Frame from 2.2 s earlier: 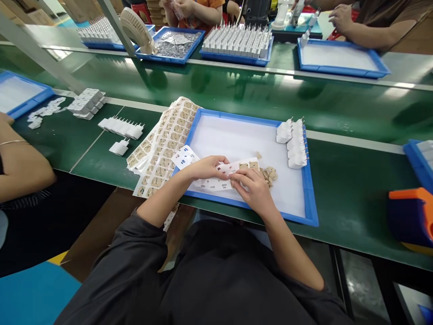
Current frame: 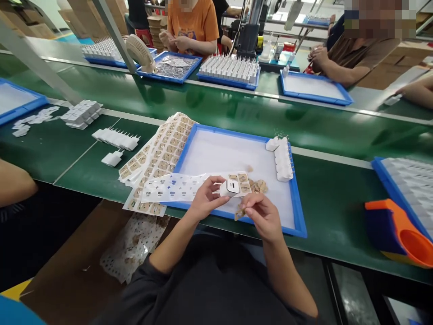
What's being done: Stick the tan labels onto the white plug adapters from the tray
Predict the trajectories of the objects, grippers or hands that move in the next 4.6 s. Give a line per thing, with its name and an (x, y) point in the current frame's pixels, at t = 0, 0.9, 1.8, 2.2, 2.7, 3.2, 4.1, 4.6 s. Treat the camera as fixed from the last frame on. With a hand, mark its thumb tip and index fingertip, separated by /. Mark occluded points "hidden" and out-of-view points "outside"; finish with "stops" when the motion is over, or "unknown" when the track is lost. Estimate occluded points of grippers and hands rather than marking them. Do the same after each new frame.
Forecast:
white plug adapter: (229, 188) (234, 197) (232, 196) (232, 194) (235, 194) (235, 194) stops
tan label: (239, 212) (238, 197) (235, 197) (233, 196) (233, 200) (233, 200) (234, 203) (235, 203)
left hand: (232, 197)/(226, 182) (235, 207)/(234, 190) (234, 207)/(233, 190) (233, 206)/(230, 190) (232, 206)/(230, 196) (232, 206)/(229, 195) (235, 207)/(234, 199) (235, 207)/(234, 200)
right hand: (247, 206)/(248, 206) (245, 194)/(246, 193) (240, 193)/(243, 192) (235, 196)/(235, 188) (237, 194)/(235, 191) (239, 196)/(235, 191) (237, 198)/(238, 195) (239, 196)/(238, 195)

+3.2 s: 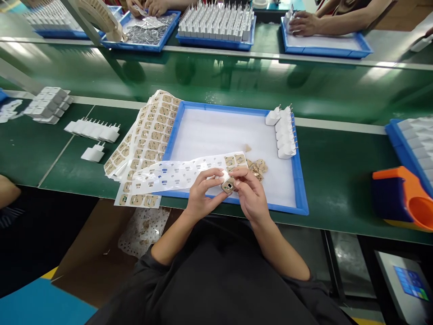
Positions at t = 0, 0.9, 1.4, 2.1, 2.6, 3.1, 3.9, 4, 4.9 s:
white label backing strip: (189, 172) (189, 172) (189, 172) (189, 172) (189, 172) (189, 172) (189, 172) (193, 174) (194, 182)
white plug adapter: (227, 182) (229, 185) (229, 185) (230, 185) (210, 180) (81, 150) (80, 154) stops
tan label: (228, 186) (229, 189) (230, 189) (231, 188) (258, 175) hidden hidden hidden hidden
left hand: (228, 192)/(223, 182) (231, 193)/(228, 186) (231, 193)/(228, 187) (232, 194)/(229, 187) (218, 187)/(211, 168) (91, 152)/(70, 151) (138, 147)/(124, 134) (179, 153)/(176, 141) (229, 160)/(222, 164)
right hand: (234, 181)/(230, 176) (232, 185)/(233, 181) (235, 181)/(233, 181) (236, 181)/(234, 180) (259, 177)/(258, 173) (268, 170)/(265, 166) (236, 161)/(231, 156) (235, 159)/(229, 156) (232, 162)/(228, 166)

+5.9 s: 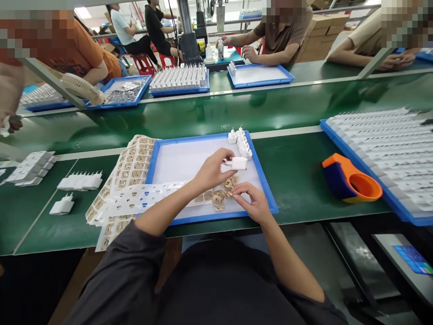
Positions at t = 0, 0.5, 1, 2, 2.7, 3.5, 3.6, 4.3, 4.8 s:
white plug adapter: (237, 163) (210, 190) (214, 194) (213, 195) (209, 192) (210, 197) (210, 197) (208, 193) (102, 193)
tan label: (229, 193) (216, 200) (216, 193) (214, 195) (211, 192) (212, 199) (212, 199) (209, 205) (230, 179)
left hand: (235, 171)/(234, 159) (217, 199)/(203, 188) (217, 204)/(213, 186) (216, 203)/(214, 186) (212, 201)/(207, 188) (212, 202)/(209, 197) (213, 202)/(208, 196) (212, 202)/(205, 188) (113, 195)/(94, 189)
right hand: (235, 195)/(234, 195) (219, 194)/(220, 195) (222, 187)/(224, 188) (218, 188)/(220, 187) (208, 196)/(209, 185) (214, 192)/(211, 189) (215, 191)/(210, 189) (215, 209)/(213, 210) (232, 179)/(232, 176)

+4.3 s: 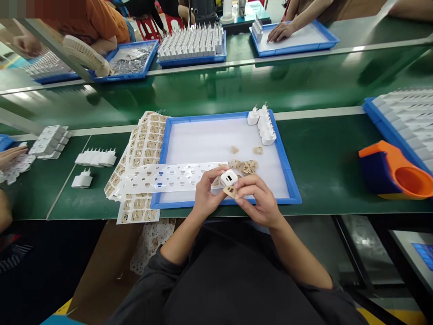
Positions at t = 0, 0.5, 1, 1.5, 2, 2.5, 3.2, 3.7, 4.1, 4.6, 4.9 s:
white label backing strip: (176, 177) (176, 177) (176, 177) (176, 177) (179, 190) (179, 191) (186, 190) (185, 191) (183, 191) (184, 192) (180, 188)
white plug adapter: (228, 179) (119, 172) (76, 180) stops
tan label: (231, 192) (248, 164) (248, 164) hidden hidden hidden hidden hidden hidden hidden hidden
tan label: hidden hidden hidden hidden hidden hidden (232, 172) (232, 172) (231, 174) (230, 174) (246, 170)
left hand: (231, 188)/(223, 173) (128, 174)/(109, 168) (95, 177)/(77, 183) (208, 162)/(211, 156) (218, 166)/(217, 170) (219, 170)/(217, 172) (227, 175)/(225, 173) (223, 177)/(222, 177) (220, 180)/(221, 180) (222, 182)/(222, 182) (220, 177)/(220, 171)
right hand: (237, 196)/(235, 197) (252, 164)/(251, 161) (252, 167)/(249, 164) (224, 165)/(222, 165) (222, 166)/(216, 166) (225, 172)/(223, 175) (226, 172)/(228, 171) (229, 174)/(227, 172) (231, 177)/(226, 175) (226, 178)/(224, 179) (250, 169)/(248, 170)

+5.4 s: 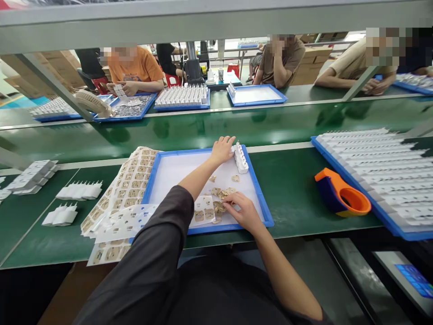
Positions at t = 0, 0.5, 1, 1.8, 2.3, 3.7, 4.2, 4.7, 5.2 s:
white plug adapter: (233, 148) (218, 186) (213, 201) (213, 206) (212, 205) (209, 205) (209, 206) (210, 208) (159, 200)
tan label: (223, 205) (225, 202) (221, 210) (216, 205) (215, 206) (212, 209) (212, 210) (212, 209) (229, 189)
left hand: (232, 153)/(235, 140) (215, 186)/(217, 176) (215, 209)/(211, 196) (215, 212)/(213, 199) (214, 211)/(213, 199) (210, 209)/(209, 206) (211, 211)/(208, 207) (213, 213)/(208, 205) (168, 206)/(156, 195)
right hand: (224, 203)/(222, 205) (228, 204)/(227, 206) (224, 204)/(224, 205) (221, 199)/(223, 199) (219, 200)/(221, 199) (213, 201)/(212, 200) (214, 201)/(212, 201) (217, 207)/(214, 207) (229, 189)/(228, 184)

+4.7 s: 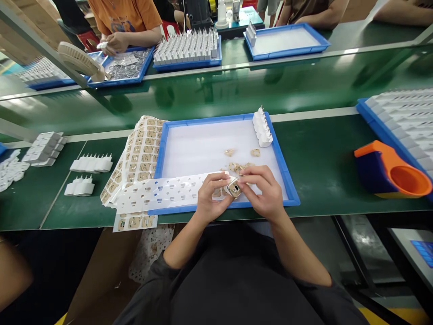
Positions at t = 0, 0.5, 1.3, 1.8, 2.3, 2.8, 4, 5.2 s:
white label backing strip: (170, 192) (170, 192) (170, 192) (170, 192) (180, 193) (180, 195) (179, 193) (176, 197)
white plug adapter: (232, 187) (175, 177) (85, 182) (80, 189) stops
tan label: (235, 189) (250, 165) (249, 166) hidden hidden hidden hidden hidden
left hand: (234, 192)/(229, 184) (184, 184)/(169, 171) (92, 183)/(78, 183) (198, 178)/(199, 168) (209, 189)/(213, 174) (212, 192)/(214, 174) (206, 182)/(211, 172) (208, 194)/(214, 179)
right hand: (240, 186)/(238, 187) (252, 166)/(249, 160) (251, 168)/(249, 165) (218, 179)/(213, 176) (216, 188)/(211, 187) (215, 187)/(210, 186) (214, 185)/(208, 184) (213, 191)/(211, 193)

